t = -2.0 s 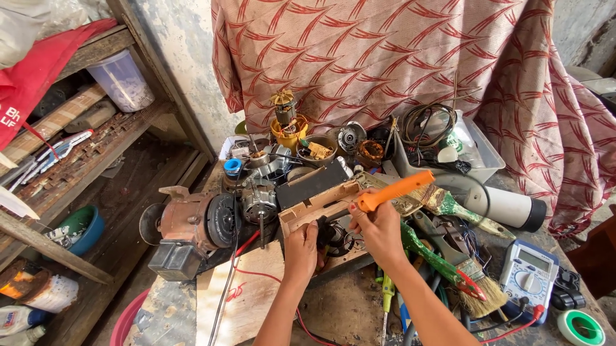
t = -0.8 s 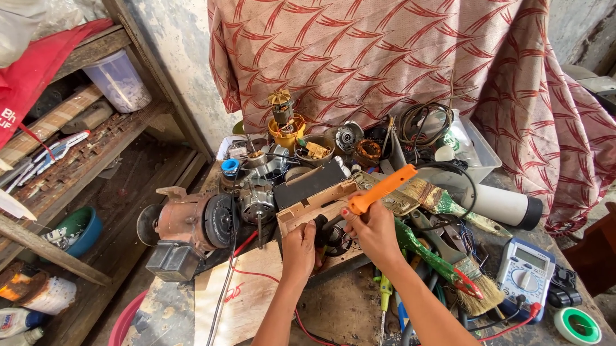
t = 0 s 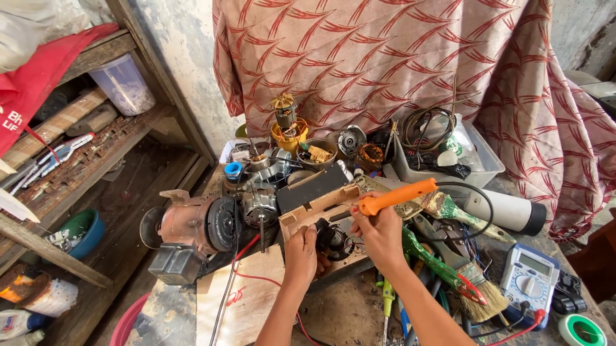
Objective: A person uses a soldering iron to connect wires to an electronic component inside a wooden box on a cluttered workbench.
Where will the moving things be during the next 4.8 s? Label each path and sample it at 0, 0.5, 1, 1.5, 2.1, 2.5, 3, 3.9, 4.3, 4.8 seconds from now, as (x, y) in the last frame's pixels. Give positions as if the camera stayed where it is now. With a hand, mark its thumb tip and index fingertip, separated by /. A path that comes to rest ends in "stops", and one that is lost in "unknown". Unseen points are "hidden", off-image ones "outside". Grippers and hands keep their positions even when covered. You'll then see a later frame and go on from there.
orange soldering iron: (387, 200) (383, 198) (377, 200) (369, 200) (373, 199) stops
left hand: (312, 227)/(320, 242) (323, 229)/(317, 224) (333, 246)/(315, 227) (332, 249)/(314, 229) stops
right hand: (354, 207)/(358, 202) (350, 209)/(355, 204) (350, 211)/(356, 204) (341, 219)/(346, 208) (345, 217)/(348, 210) (344, 214)/(350, 210) (347, 209)/(353, 206) (341, 214)/(348, 210) (347, 212)/(352, 207) (347, 210)/(353, 206)

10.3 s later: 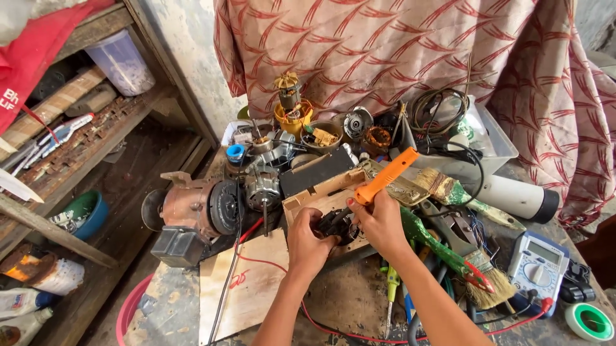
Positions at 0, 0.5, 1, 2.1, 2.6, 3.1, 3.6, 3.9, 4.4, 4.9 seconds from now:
orange soldering iron: (378, 182) (382, 185) (384, 184) (386, 186) (383, 183) (395, 184) (387, 186) (392, 187) (382, 185) (386, 186)
left hand: (338, 239)/(320, 217) (338, 237)/(320, 215) (338, 238)/(320, 216) (338, 237)/(320, 216) (338, 236)/(319, 215) (321, 213)/(325, 215) (313, 213)/(322, 229) (314, 214)/(322, 225) stops
right hand: (351, 198)/(356, 196) (353, 196)/(358, 192) (353, 196)/(358, 191) (356, 199)/(360, 195) (356, 195)/(360, 190) (363, 195)/(366, 189) (353, 197)/(359, 191) stops

